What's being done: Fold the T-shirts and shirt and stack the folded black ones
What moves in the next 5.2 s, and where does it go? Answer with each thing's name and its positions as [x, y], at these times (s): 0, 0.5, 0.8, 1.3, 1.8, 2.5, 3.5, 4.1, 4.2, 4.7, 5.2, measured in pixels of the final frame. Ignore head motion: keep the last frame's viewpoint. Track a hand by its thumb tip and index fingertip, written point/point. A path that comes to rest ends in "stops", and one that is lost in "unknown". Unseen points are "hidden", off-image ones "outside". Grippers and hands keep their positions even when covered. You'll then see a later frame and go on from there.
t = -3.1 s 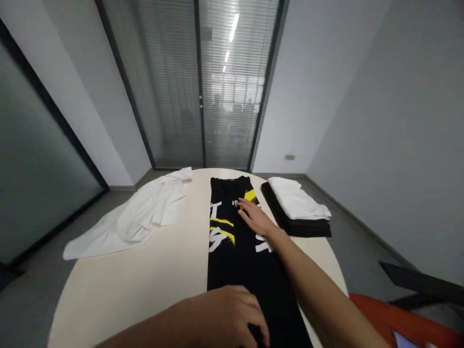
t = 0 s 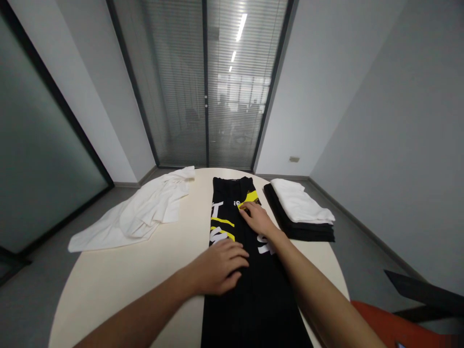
left hand: [238, 277]/[248, 269] [226, 266]/[237, 243] [228, 283]/[241, 251] [229, 262]/[237, 235] [220, 249]/[227, 226] [221, 249]/[228, 225] [221, 255]/[235, 234] [225, 272]/[234, 261] [225, 298]/[228, 292] outside/[218, 347] [227, 299]/[230, 296]
right hand: [240, 210]/[239, 208] [234, 205]/[236, 205] [232, 210]/[235, 203] [231, 197]/[232, 189] [221, 184]/[217, 181] [226, 181]/[230, 175] [233, 198]/[232, 194] [244, 213]/[243, 205] [248, 214]/[245, 210] [248, 222]/[245, 217] [242, 256]/[251, 263]

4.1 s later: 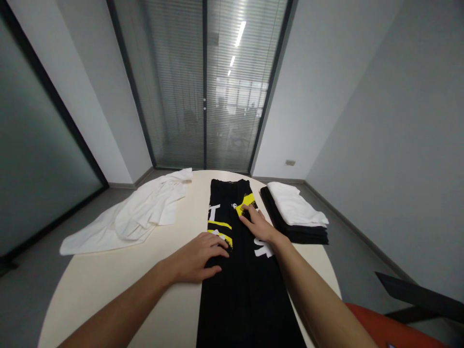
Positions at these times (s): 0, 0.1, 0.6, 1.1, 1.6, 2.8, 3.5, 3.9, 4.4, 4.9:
black T-shirt with yellow and white print: [241, 251] [241, 251] [241, 253] [241, 254] [243, 249] [241, 243] [237, 229] stops
left hand: [221, 274]/[230, 263] [222, 301]/[224, 295] outside [223, 302]/[226, 299] [224, 268]/[222, 267] [228, 249]/[224, 248] [222, 227]/[221, 220] [220, 235]/[217, 211] [210, 235]/[218, 220] [225, 272]/[230, 265]
right hand: [241, 216]/[240, 208] [245, 217]/[242, 213] [245, 224]/[242, 219] [238, 258]/[248, 265] [256, 291]/[254, 270] [265, 280]/[259, 260] [250, 226]/[248, 217] [252, 225]/[247, 208] [251, 225]/[250, 221] [247, 224]/[246, 222]

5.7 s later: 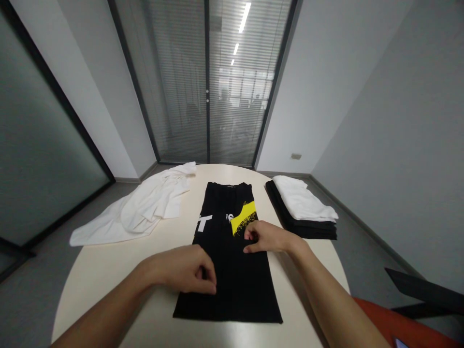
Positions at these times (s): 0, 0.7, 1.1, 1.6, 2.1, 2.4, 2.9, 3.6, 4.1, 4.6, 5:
black T-shirt with yellow and white print: [228, 246] [228, 247] [229, 248] [229, 234] [229, 229] [229, 229] [226, 234] [219, 271] [219, 271] [220, 267] [222, 260]
left hand: [212, 286]/[215, 285] [205, 246]/[206, 237] [205, 246]/[206, 237] [210, 203]/[209, 200] [212, 203]/[211, 192] [209, 211]/[211, 197] [209, 214]/[211, 199] [201, 245]/[202, 236] [197, 246]/[198, 240] [200, 226]/[201, 219] [205, 208]/[202, 200]
right hand: [246, 253]/[248, 244] [248, 248]/[255, 245] [250, 248]/[255, 246] [252, 203]/[250, 204] [246, 204]/[245, 198] [226, 255]/[226, 245] [216, 284]/[214, 285] [225, 252]/[228, 248] [241, 242]/[247, 239] [245, 227]/[245, 226] [243, 209]/[244, 201]

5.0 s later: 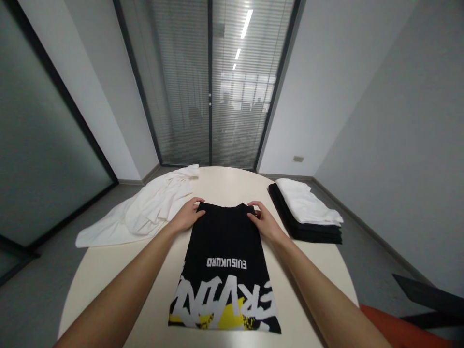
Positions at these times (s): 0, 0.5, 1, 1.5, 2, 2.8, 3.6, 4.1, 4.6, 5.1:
black T-shirt with yellow and white print: [226, 263] [225, 257] [224, 258] [224, 258] [224, 258] [225, 257] [226, 248] [231, 240] [230, 232] [228, 236]
left hand: [209, 211]/[206, 202] [203, 206]/[202, 198] [209, 213]/[208, 200] [209, 218]/[212, 208] [205, 216]/[208, 207] [200, 215]/[197, 213] [202, 209]/[203, 206] [200, 207]/[203, 203] [201, 222]/[207, 217] [196, 233]/[195, 233]
right hand: [247, 211]/[248, 204] [248, 205]/[251, 197] [239, 220]/[239, 208] [201, 309]/[189, 263] [199, 326]/[183, 297] [250, 214]/[250, 214] [254, 208]/[259, 206] [265, 216]/[260, 209] [268, 226]/[267, 223] [267, 243]/[266, 240]

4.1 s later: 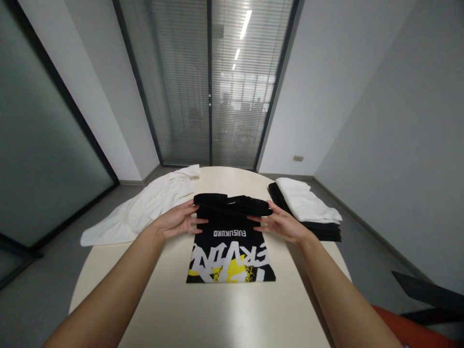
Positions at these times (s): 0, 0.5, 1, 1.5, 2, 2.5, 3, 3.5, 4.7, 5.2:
black T-shirt with yellow and white print: [231, 238] [230, 230] [228, 234] [228, 233] [228, 233] [228, 233] [227, 233] [230, 234] [234, 241] [247, 250]
left hand: [201, 206]/[204, 202] [201, 221]/[208, 216] [198, 231]/[196, 232] [193, 232]/[194, 239] [204, 242]/[202, 237] [207, 251]/[205, 250] [209, 239]/[208, 240] [214, 237]/[221, 220] [214, 239]/[212, 239] [227, 254]/[234, 243]
right hand: [264, 215]/[260, 208] [268, 225]/[266, 221] [267, 241]/[266, 238] [255, 234]/[254, 229] [246, 248]/[244, 234] [252, 253]/[250, 250] [244, 243]/[236, 224] [241, 262]/[235, 242] [264, 218]/[263, 214] [256, 217]/[253, 211]

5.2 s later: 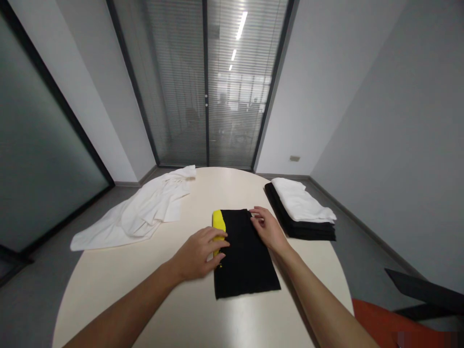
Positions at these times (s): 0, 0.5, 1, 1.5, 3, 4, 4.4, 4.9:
black T-shirt with yellow and white print: [242, 251] [242, 252] [242, 252] [242, 252] [278, 218] [296, 202] [302, 197] [304, 199]
left hand: [222, 256]/[230, 245] [222, 259]/[226, 228] [226, 242]/[225, 221] [229, 269]/[233, 232] [226, 254]/[226, 228] [219, 241]/[218, 223] [184, 218]/[180, 206] [187, 224]/[197, 215]
right hand: [252, 218]/[248, 212] [238, 237]/[239, 219] [240, 237]/[240, 220] [246, 231]/[251, 219] [273, 189]/[264, 184] unknown

